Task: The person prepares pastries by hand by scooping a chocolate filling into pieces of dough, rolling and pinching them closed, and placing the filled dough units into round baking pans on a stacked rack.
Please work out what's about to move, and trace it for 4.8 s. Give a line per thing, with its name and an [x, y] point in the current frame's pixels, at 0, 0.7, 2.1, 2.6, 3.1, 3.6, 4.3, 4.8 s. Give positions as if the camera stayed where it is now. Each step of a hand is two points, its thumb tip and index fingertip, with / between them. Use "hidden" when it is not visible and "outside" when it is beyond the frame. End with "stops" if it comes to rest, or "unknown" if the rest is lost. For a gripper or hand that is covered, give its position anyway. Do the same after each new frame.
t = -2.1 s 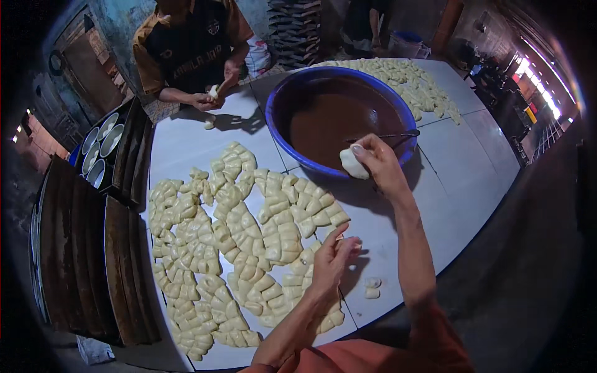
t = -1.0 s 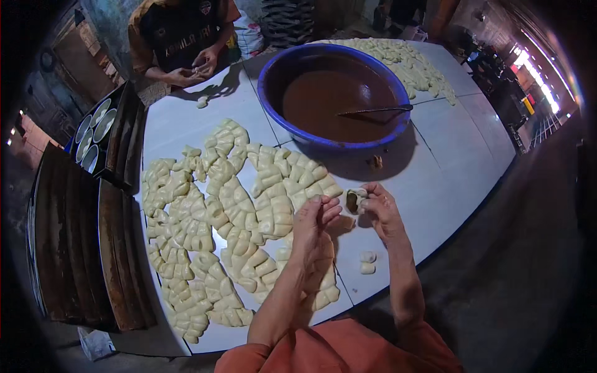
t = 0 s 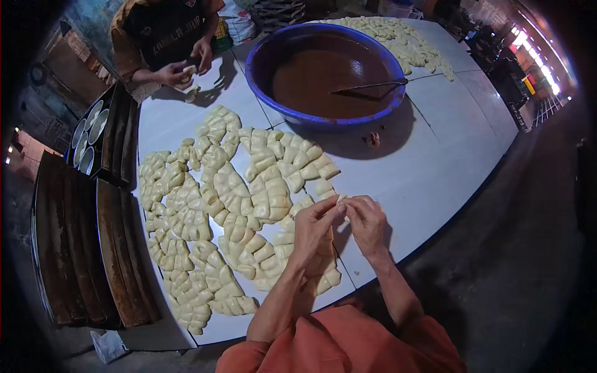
pale dough piece: [341, 202] [350, 212] [365, 226] stops
pale dough piece: hidden [345, 199] [345, 199] [381, 198] [359, 204] [322, 173] [324, 103] [345, 177]
left hand: [340, 206]/[338, 198] [346, 211]/[351, 204] [345, 233]/[339, 220] [328, 208]/[328, 198] [345, 208]/[346, 205] [349, 192]/[335, 167] [320, 178]/[324, 173] [326, 177]/[333, 179]
right hand: [346, 208]/[345, 202] [356, 209]/[357, 202] [366, 233]/[370, 217] [371, 200]/[370, 195] [356, 205]/[357, 199] [343, 156]/[338, 151] [323, 99]/[324, 107] [364, 172]/[361, 163]

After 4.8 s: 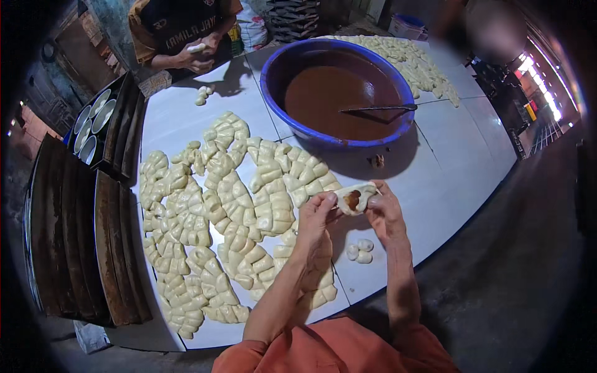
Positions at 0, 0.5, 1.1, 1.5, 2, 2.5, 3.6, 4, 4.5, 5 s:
pale dough piece: [355, 199] [354, 214] [363, 228] [371, 234] [358, 237] [355, 237] [355, 237] [355, 237] [355, 237] hidden
pale dough piece: hidden hidden hidden [331, 215] [331, 215] [354, 223] [341, 187] [335, 135] [351, 162] [350, 199]
left hand: [333, 195]/[339, 197] [351, 207]/[351, 202] [358, 223]/[364, 219] [365, 223]/[369, 225] [306, 228]/[304, 220] [316, 221]/[322, 201] [361, 202]/[351, 180] [326, 202]/[327, 194] [338, 168]/[350, 167] [346, 202]/[344, 194]
right hand: [371, 194]/[368, 184] [352, 215]/[352, 207] [363, 223]/[369, 219] [373, 237]/[377, 227] [358, 231]/[355, 225] [355, 224]/[356, 221] [354, 169]/[353, 162] [335, 131]/[338, 131] [360, 144]/[355, 145] [349, 208]/[354, 200]

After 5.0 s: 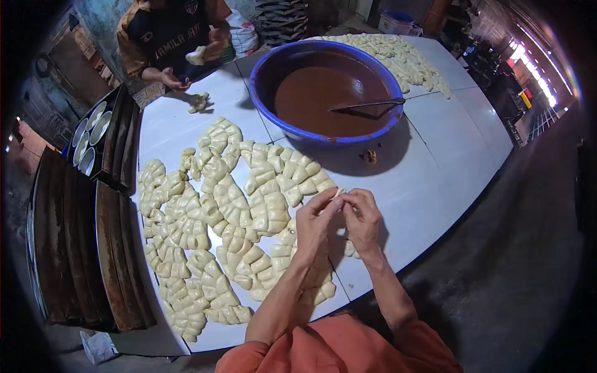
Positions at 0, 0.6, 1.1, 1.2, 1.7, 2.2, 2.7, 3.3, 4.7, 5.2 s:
pale dough piece: [340, 195] [350, 205] [367, 226] [370, 225] [363, 233] hidden hidden hidden hidden hidden
pale dough piece: hidden hidden [321, 202] [321, 202] [321, 202] [326, 212] [335, 214] [336, 141] [340, 203] [351, 212]
left hand: [336, 199]/[335, 191] [343, 206]/[346, 201] [360, 213]/[363, 216] [357, 216]/[359, 217] [342, 231]/[344, 226] [322, 221]/[313, 211] [314, 211]/[304, 190] [346, 210]/[339, 190] [338, 206]/[335, 196] [348, 210]/[350, 208]
right hand: [340, 205]/[345, 196] [347, 213]/[354, 201] [366, 229]/[371, 217] [372, 232]/[376, 220] [365, 231]/[367, 223] [327, 211]/[328, 204] [336, 215]/[337, 205] [341, 126]/[338, 128] [344, 209]/[343, 201] [348, 222]/[354, 210]

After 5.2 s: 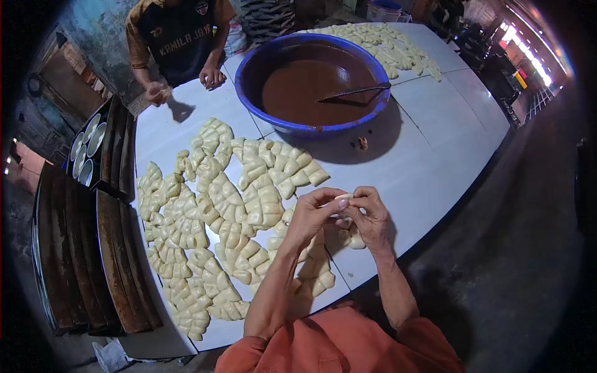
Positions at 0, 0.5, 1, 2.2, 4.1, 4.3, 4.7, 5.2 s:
pale dough piece: [343, 200] [352, 216] [373, 235] hidden hidden hidden hidden hidden
cluster of filled dough rolls: [352, 235] [352, 235] [354, 232] [288, 235] hidden hidden hidden hidden
pale dough piece: hidden hidden hidden hidden hidden hidden [309, 221] [356, 213]
left hand: [340, 198]/[343, 196] [348, 212]/[351, 213] [343, 244]/[339, 212] [294, 254]/[277, 208] unknown
right hand: [342, 210]/[347, 198] [350, 216]/[357, 208] [373, 241]/[376, 222] [292, 235]/[289, 212] [66, 237]/[65, 216] [298, 221]/[309, 203] [307, 223]/[318, 216] [364, 207]/[359, 198]

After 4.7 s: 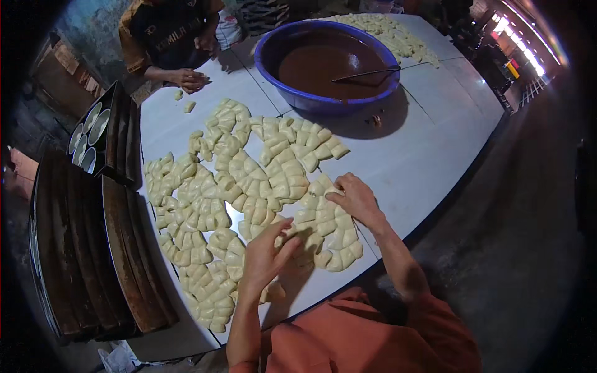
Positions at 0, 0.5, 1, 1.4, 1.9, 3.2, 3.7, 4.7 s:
pale dough piece: [333, 194] [381, 181] [360, 196] [357, 198] hidden [339, 110] [345, 166] [363, 183]
left hand: [297, 243]/[288, 219] [346, 200]/[336, 178] [358, 195]/[362, 194] [349, 198]/[332, 165] [366, 176]/[347, 147] [336, 138]/[340, 135] [334, 166]/[335, 163] [359, 183]/[365, 178]
right hand: [332, 196]/[341, 189] [388, 175]/[381, 169] [362, 188]/[353, 180] [361, 198]/[356, 187] [367, 185]/[365, 173] [335, 90]/[333, 93] [342, 180]/[347, 158] [365, 173]/[371, 169]

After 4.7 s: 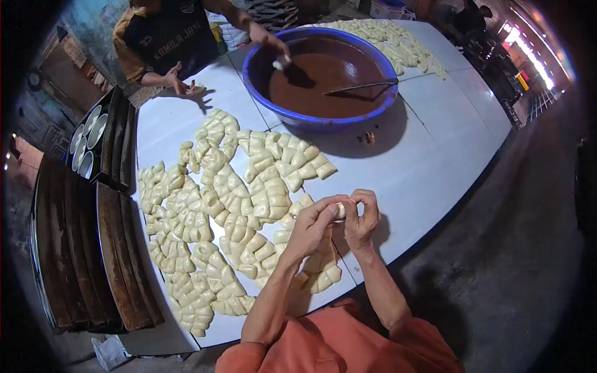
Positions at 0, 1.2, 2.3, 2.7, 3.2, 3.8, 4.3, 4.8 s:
pale dough piece: [340, 211] [348, 226] stops
pale dough piece: [326, 171] [342, 182] [331, 172] [331, 155] [331, 135] [329, 180] [342, 188] [347, 206]
left hand: [337, 210]/[345, 204] [313, 183]/[312, 161] [351, 182]/[342, 163] [305, 182]/[308, 175] [320, 154]/[331, 147] [328, 182]/[328, 175] [338, 188]/[342, 183] [346, 200]/[347, 200]
right hand: [344, 200]/[351, 195] [344, 182]/[342, 173] [342, 146]/[339, 146] [317, 116]/[320, 116] [329, 111]/[328, 116] [335, 189]/[336, 180] [346, 197]/[347, 184] [352, 202]/[355, 194]

